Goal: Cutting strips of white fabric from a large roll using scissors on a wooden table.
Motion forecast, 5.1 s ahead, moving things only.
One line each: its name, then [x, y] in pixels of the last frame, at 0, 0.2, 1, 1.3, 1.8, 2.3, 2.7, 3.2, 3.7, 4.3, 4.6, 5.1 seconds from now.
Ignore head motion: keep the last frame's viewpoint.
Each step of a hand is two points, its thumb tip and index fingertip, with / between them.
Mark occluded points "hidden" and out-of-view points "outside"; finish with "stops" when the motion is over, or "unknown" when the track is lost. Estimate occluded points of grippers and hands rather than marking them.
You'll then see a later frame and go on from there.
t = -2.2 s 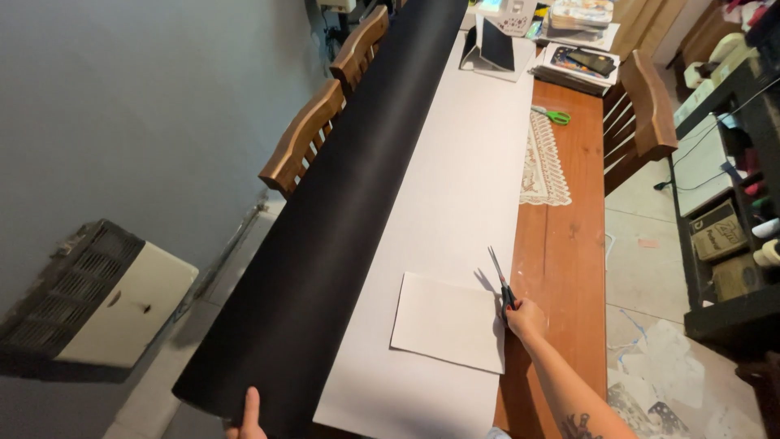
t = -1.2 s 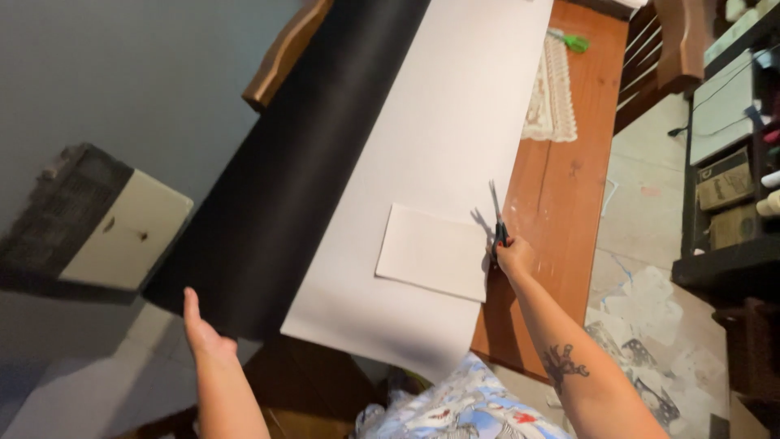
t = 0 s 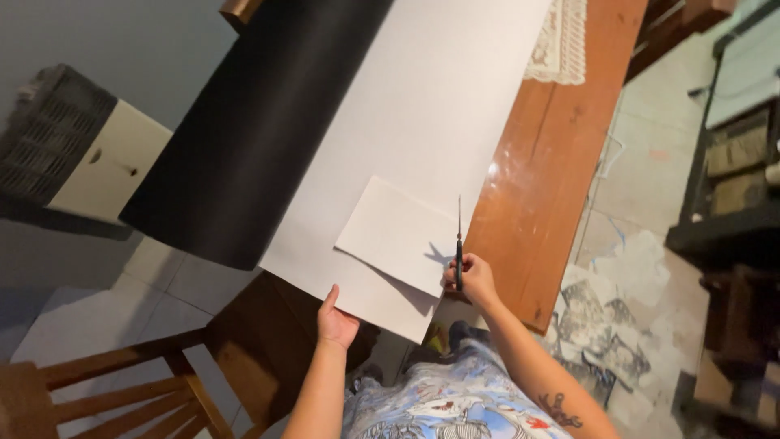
black-handled scissors: [459, 248] [453, 265] [453, 310] [452, 309] [443, 322] [311, 340] [304, 314] [299, 312] [298, 310] [302, 300] [304, 295] [306, 288]
large roll of black-and-white fabric: [331, 134] [331, 147] [323, 150] [321, 152] [318, 157] [319, 167] [319, 168] [321, 168] [321, 166] [321, 160] [319, 159] [306, 156]
left hand: [335, 282]/[345, 276] [338, 282]/[351, 279] [313, 264]/[343, 271] [317, 269]/[341, 274] [304, 267]/[329, 269] [301, 267]/[317, 269] [307, 266]/[322, 273] [308, 267]/[322, 275] [310, 269]/[319, 278] [308, 269]/[310, 281] [308, 265]/[310, 281] [297, 268]/[290, 283]
right hand: [442, 276]/[450, 265] [442, 292]/[448, 281] [427, 311]/[443, 315] [428, 309]/[444, 313] [424, 324]/[448, 322] [291, 349]/[292, 372] [276, 310]/[279, 332] [276, 308]/[280, 336] [274, 309]/[275, 336] [275, 297]/[278, 324] [280, 296]/[281, 322] [283, 287]/[282, 314]

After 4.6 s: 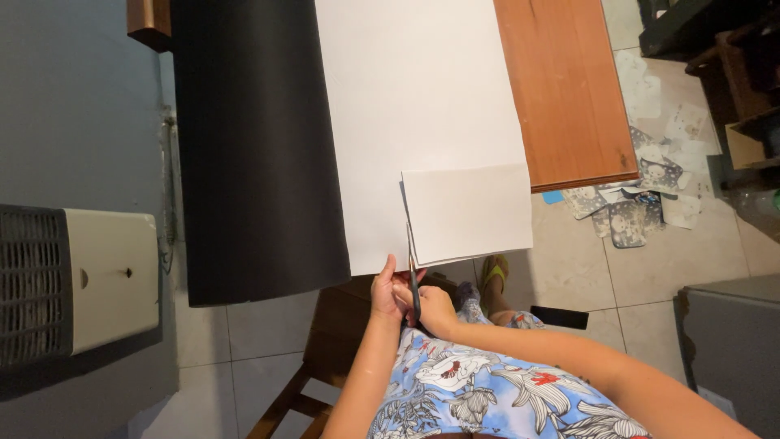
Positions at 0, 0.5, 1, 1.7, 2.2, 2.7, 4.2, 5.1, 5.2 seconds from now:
black-handled scissors: [413, 276] [413, 269] [412, 260] [411, 244] [408, 235] [407, 225] [404, 203] [458, 168] [460, 159]
large roll of black-and-white fabric: [345, 140] [344, 139] [345, 138] [347, 140] [348, 139] [347, 139] [347, 139] [342, 118] [341, 117]
left hand: [394, 249]/[405, 261] [401, 253]/[403, 271] [394, 256]/[401, 281] [398, 256]/[404, 269] [400, 256]/[403, 264] [395, 253]/[405, 258] [395, 255]/[407, 251] [392, 258]/[401, 256] [392, 257]/[400, 252]
right hand: [394, 290]/[407, 312] [393, 280]/[406, 305] [400, 276]/[406, 291] [388, 251]/[403, 276] [384, 238]/[399, 269] [381, 231]/[396, 255] [383, 204]/[399, 230] [485, 173]/[472, 165] [481, 160]/[472, 156]

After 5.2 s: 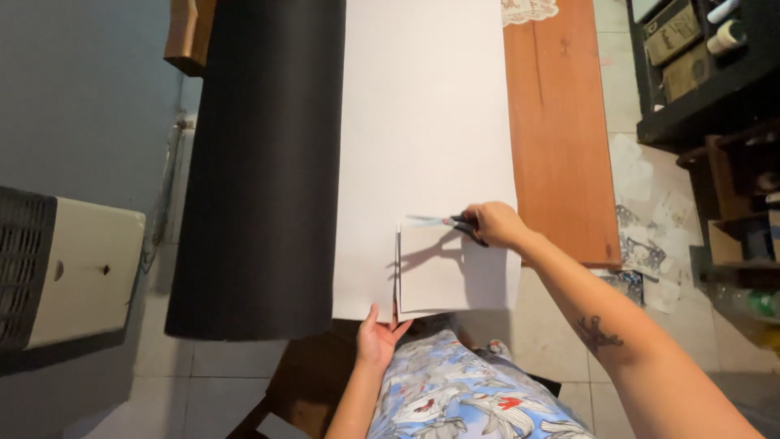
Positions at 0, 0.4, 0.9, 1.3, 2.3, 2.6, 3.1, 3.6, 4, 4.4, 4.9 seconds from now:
black-handled scissors: [456, 222] [451, 112] [448, 88] [445, 84] [408, 272] [401, 253] [397, 250] [394, 242] [397, 240] [396, 232] [397, 220]
white rectangular template: [457, 266] [459, 161] [451, 142] [448, 137] [456, 131] stops
large roll of black-and-white fabric: [350, 163] [343, 163] [340, 165] [339, 166] [357, 180] [358, 176] stops
left hand: [376, 306]/[385, 302] [378, 310]/[384, 303] [379, 301]/[396, 304] [378, 303]/[394, 304] [385, 307]/[389, 303] [383, 305]/[390, 302] [387, 306]/[389, 303] [384, 308]/[391, 304] [384, 306]/[390, 310] [384, 306]/[392, 306] [384, 308]/[383, 325]
right hand: [475, 227]/[467, 221] [472, 123]/[464, 119] [464, 106]/[463, 101] [463, 102]/[462, 96] [393, 276]/[403, 308] [382, 255]/[394, 282] [377, 252]/[391, 279] [373, 244]/[390, 273] [375, 241]/[390, 269] [376, 236]/[394, 262] [375, 221]/[389, 253]

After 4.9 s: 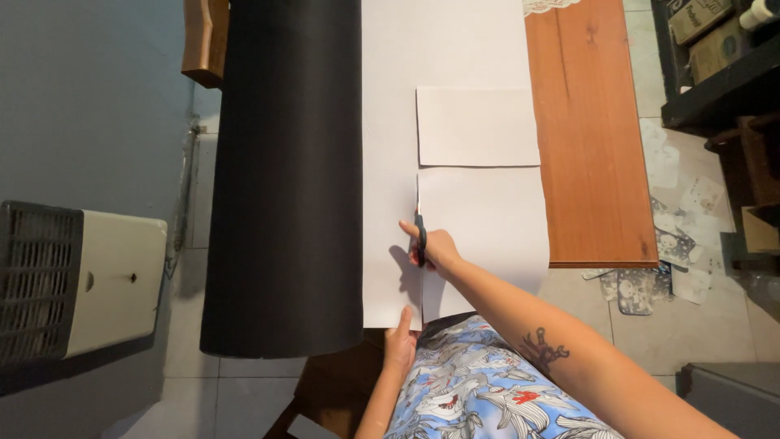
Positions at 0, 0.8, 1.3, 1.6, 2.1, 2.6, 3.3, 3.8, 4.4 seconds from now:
black-handled scissors: [420, 222] [418, 205] [419, 195] [416, 182] [416, 171] [416, 164] [420, 160] [417, 151] [417, 144]
large roll of black-and-white fabric: [373, 171] [372, 172] [372, 170] [372, 169] [371, 167] [372, 165] [367, 147] [374, 126] [377, 87]
left hand: [407, 308]/[407, 325] [408, 309]/[417, 317] [407, 309]/[417, 314] [407, 307]/[416, 311] [406, 307]/[411, 306] [405, 305]/[416, 313] [446, 197]/[430, 178] [449, 192]/[434, 174] [449, 192]/[432, 169]
right hand: [398, 223]/[414, 256] [398, 208]/[412, 232] [398, 199]/[414, 220] [395, 181]/[409, 209] [397, 174]/[415, 195] [396, 168]/[412, 188] [394, 155]/[407, 182] [395, 149]/[411, 176] [392, 148]/[413, 175]

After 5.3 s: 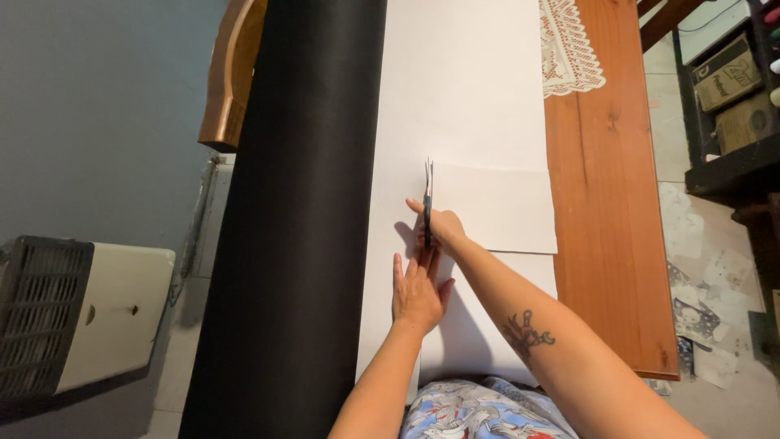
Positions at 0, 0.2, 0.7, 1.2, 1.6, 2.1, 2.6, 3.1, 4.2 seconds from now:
black-handled scissors: [428, 202] [427, 195] [427, 191] [428, 183] [426, 171] [428, 159] [428, 157] [428, 149] [427, 145]
left hand: [462, 279]/[432, 264] [463, 277]/[434, 260] [457, 277]/[434, 257] [450, 277]/[437, 246] [448, 278]/[437, 247] [446, 281]/[434, 250] [446, 280]/[435, 249] [446, 279]/[437, 244] [449, 278]/[438, 243]
right hand: [398, 204]/[421, 228] [401, 197]/[419, 221] [405, 193]/[422, 213] [408, 186]/[424, 210] [405, 167]/[420, 191] [407, 156]/[419, 184] [409, 159]/[424, 185] [410, 150]/[424, 176] [408, 147]/[419, 167]

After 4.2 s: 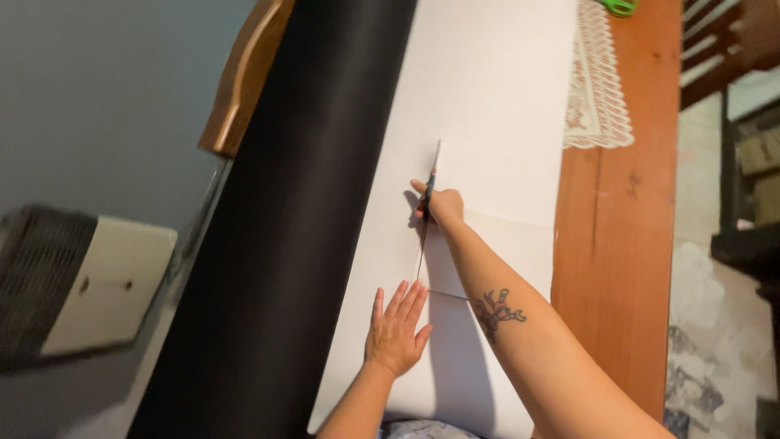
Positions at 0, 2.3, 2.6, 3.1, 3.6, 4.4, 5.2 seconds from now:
black-handled scissors: [431, 183] [438, 339] [473, 345] [459, 271] [423, 191] [425, 157] [430, 145]
right hand: [412, 182]/[419, 204] [414, 356]/[439, 335] [455, 355]/[463, 375] [442, 276]/[452, 302] [405, 180]/[412, 214] [405, 148]/[413, 179] [409, 138]/[418, 166]

